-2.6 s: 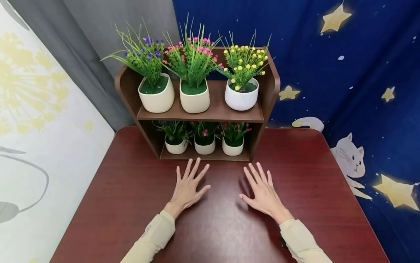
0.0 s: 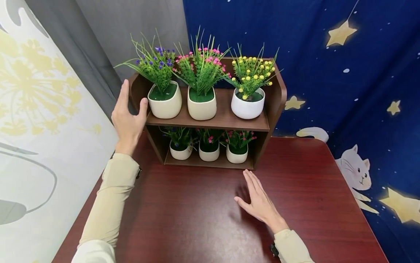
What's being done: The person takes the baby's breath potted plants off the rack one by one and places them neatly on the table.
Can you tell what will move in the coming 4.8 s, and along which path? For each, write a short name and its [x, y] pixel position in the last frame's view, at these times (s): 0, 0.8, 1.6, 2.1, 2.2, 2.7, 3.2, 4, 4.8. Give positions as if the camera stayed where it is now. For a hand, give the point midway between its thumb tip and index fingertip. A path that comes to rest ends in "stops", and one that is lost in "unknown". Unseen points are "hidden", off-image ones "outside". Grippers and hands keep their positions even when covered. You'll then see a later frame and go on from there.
purple-flowered plant in cream pot: [163, 88] [163, 88] [163, 88] [163, 88] [163, 88] [163, 88] [163, 89] [162, 89] [162, 100]
right hand: [236, 186] [226, 180] [182, 142] [166, 121] [166, 116] [162, 104] [161, 101] [159, 100] [162, 115]

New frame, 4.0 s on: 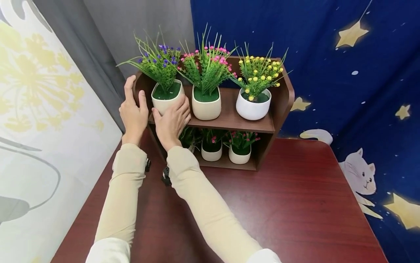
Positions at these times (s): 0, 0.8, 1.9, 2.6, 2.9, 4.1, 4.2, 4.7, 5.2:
purple-flowered plant in cream pot: [166, 87] [167, 99] [202, 132] [232, 144] [243, 148] [295, 151] [297, 152] [305, 152] [298, 153]
right hand: [163, 99] [166, 114] [202, 146] [233, 156] [244, 160] [290, 166] [292, 166] [300, 166] [295, 166]

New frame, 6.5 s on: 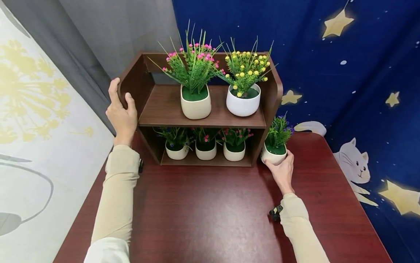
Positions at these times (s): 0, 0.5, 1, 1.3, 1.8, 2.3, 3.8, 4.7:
right hand: [272, 155] [268, 153] [266, 153] [265, 154] [264, 155] [270, 153] [253, 144] [214, 123]

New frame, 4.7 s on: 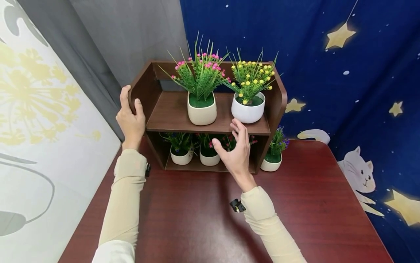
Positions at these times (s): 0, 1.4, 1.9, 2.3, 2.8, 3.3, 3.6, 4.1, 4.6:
pink-flowered plant in cream pot: [201, 94] [201, 94] [201, 94] [199, 95] [198, 95] [197, 98] [198, 98] [204, 101] [217, 107]
right hand: [220, 130] [199, 105] [198, 106] [197, 108] [197, 109] [195, 113] [197, 114] [203, 118] [217, 124]

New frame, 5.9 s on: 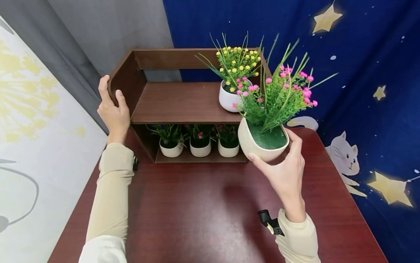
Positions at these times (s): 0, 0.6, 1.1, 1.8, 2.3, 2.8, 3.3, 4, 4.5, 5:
pink-flowered plant in cream pot: [270, 126] [290, 133] [304, 139] [305, 144] [303, 143] [296, 140] [292, 140] [289, 138] stops
right hand: [264, 142] [284, 152] [298, 155] [301, 157] [301, 154] [294, 152] [289, 153] [286, 149] stops

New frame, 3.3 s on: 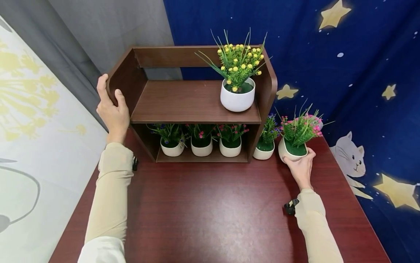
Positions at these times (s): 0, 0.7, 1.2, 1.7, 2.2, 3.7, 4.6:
right hand: [293, 153] [290, 150] [287, 149] [287, 148] [294, 145] [253, 133] [236, 102]

